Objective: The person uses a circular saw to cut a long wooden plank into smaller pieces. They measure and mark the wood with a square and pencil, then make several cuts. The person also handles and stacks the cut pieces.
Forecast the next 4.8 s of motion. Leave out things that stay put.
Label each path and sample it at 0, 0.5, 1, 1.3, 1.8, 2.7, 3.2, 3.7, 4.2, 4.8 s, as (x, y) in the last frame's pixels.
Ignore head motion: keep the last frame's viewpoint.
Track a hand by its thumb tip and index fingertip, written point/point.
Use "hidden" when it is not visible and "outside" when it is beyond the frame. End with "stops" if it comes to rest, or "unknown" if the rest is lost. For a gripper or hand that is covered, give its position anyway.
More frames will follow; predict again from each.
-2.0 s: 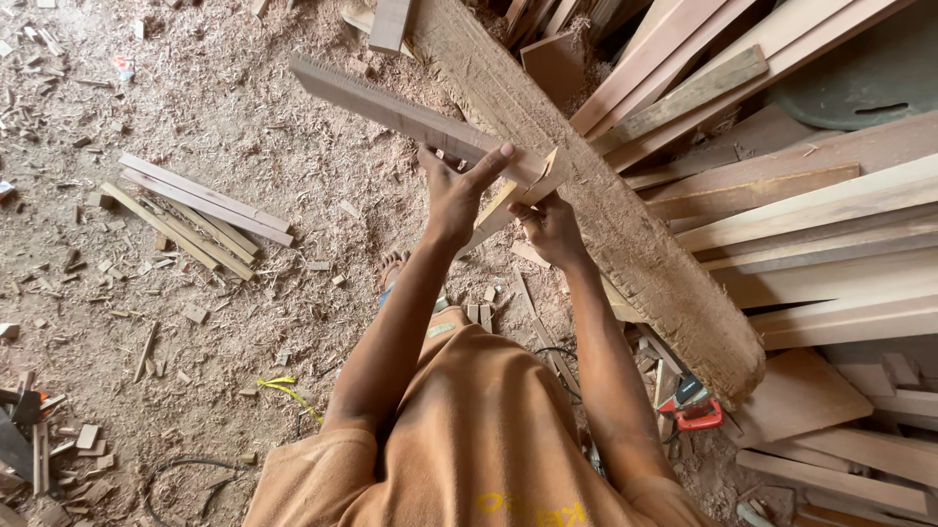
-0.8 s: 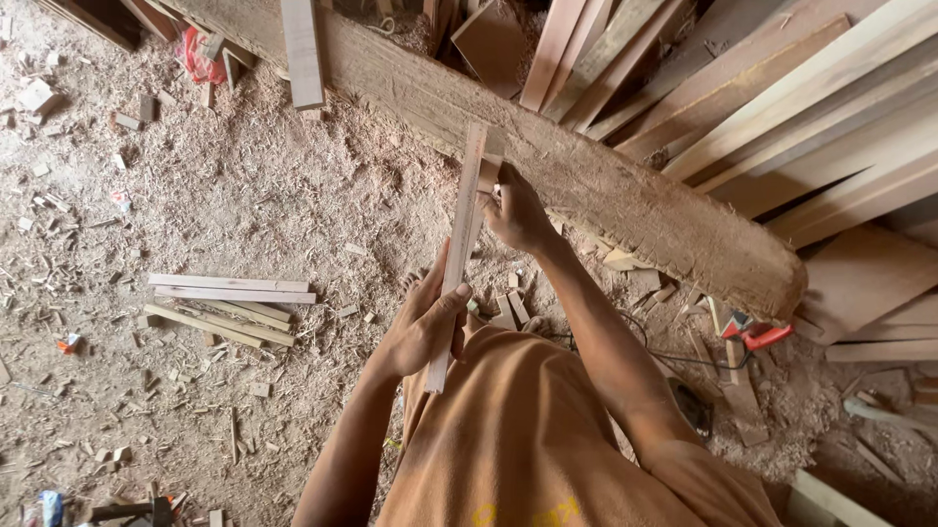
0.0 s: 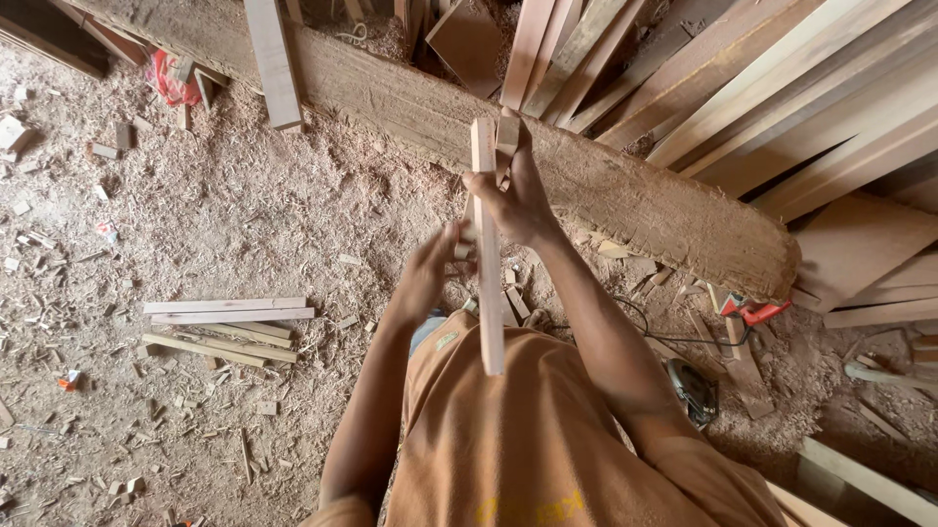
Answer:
short wide pinkish wooden board: (488, 246) (538, 211) (633, 235) (632, 238) (574, 243) (579, 236) (566, 234) (560, 241) stops
long narrow pale wooden strip: (507, 143) (490, 194) (486, 165) (476, 174) (507, 185) (486, 196) (478, 189) (472, 194) (464, 196) (459, 189)
left hand: (448, 228)/(461, 213) (491, 123)/(528, 124) (504, 176)/(500, 147) (499, 180)/(496, 168) (520, 193)/(523, 172) (515, 168)/(538, 181) (521, 165)/(548, 183) (517, 182)/(535, 206) (507, 214)/(535, 205) (515, 208)/(532, 200)
right hand: (466, 184)/(507, 109) (515, 168)/(529, 121) (684, 186)/(647, 187) (677, 188)/(651, 185) (538, 206)/(570, 209) (536, 204)/(567, 202) (537, 204)/(572, 191) (531, 222)/(582, 184) (539, 241)/(591, 199) (533, 238)/(589, 193)

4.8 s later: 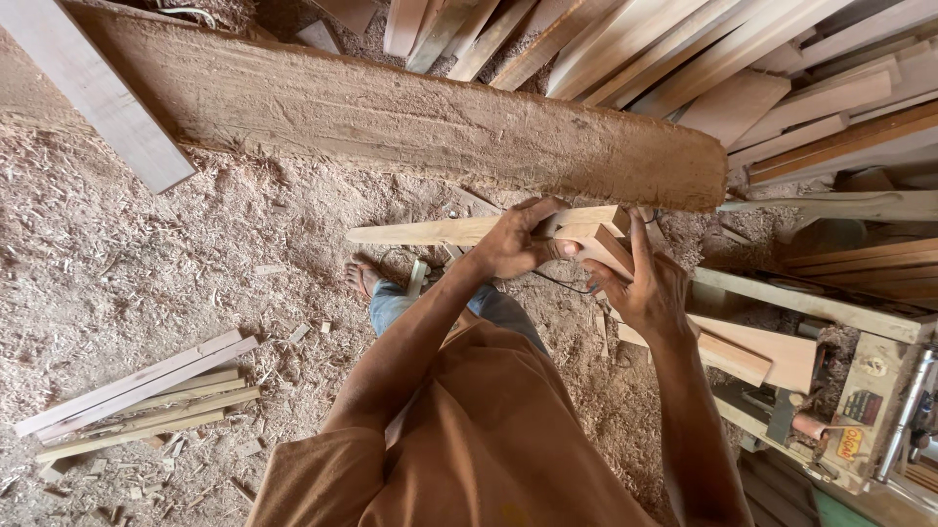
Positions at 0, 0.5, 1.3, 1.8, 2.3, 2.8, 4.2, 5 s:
short wide pinkish wooden board: (624, 271) (625, 272) (605, 290) (660, 307) (654, 279) (756, 298) (583, 203) (582, 197)
long narrow pale wooden strip: (488, 230) (491, 229) (484, 234) (484, 250) (380, 220) (561, 169) (383, 89) (434, 82)
left hand: (572, 247)/(570, 222) (571, 244)/(570, 219) (538, 263)/(537, 223) (482, 252)/(481, 245) (549, 223)/(540, 206) (686, 216)/(671, 193) (556, 127)/(545, 116) (589, 111)/(572, 113)
right hand: (590, 266)/(638, 210) (596, 261)/(638, 209) (599, 245)/(603, 231) (682, 246)/(682, 230) (704, 210)/(684, 212) (810, 231)/(786, 234) (615, 124)/(599, 155) (601, 172)/(593, 181)

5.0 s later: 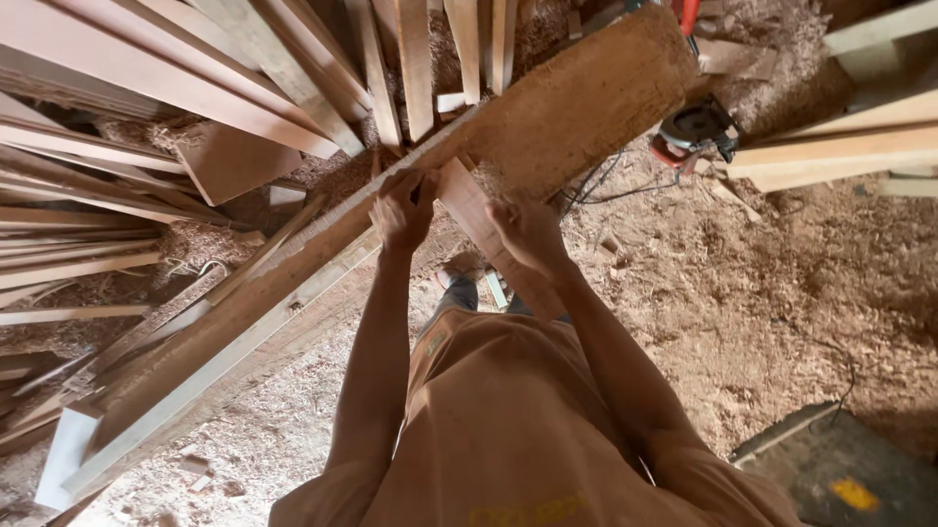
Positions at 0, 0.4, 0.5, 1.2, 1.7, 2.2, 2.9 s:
short wide pinkish wooden board: (495, 237) (483, 226) (476, 225) (473, 215) (483, 218) (487, 178) (505, 169)
long narrow pale wooden strip: (278, 312) (277, 313) (278, 323) (267, 331) (263, 340) (251, 331) (231, 373)
left hand: (430, 173)/(426, 176) (425, 177)/(423, 181) (419, 177)/(419, 181) (413, 171)/(414, 175) (405, 217)/(386, 198) (374, 219)/(361, 205) (376, 262)/(376, 250)
right hand: (493, 205)/(501, 206) (487, 224)/(492, 220) (484, 223)/(488, 220) (479, 212)/(483, 188) (481, 206)/(485, 187) (475, 147)/(479, 136) (492, 137)/(514, 110)

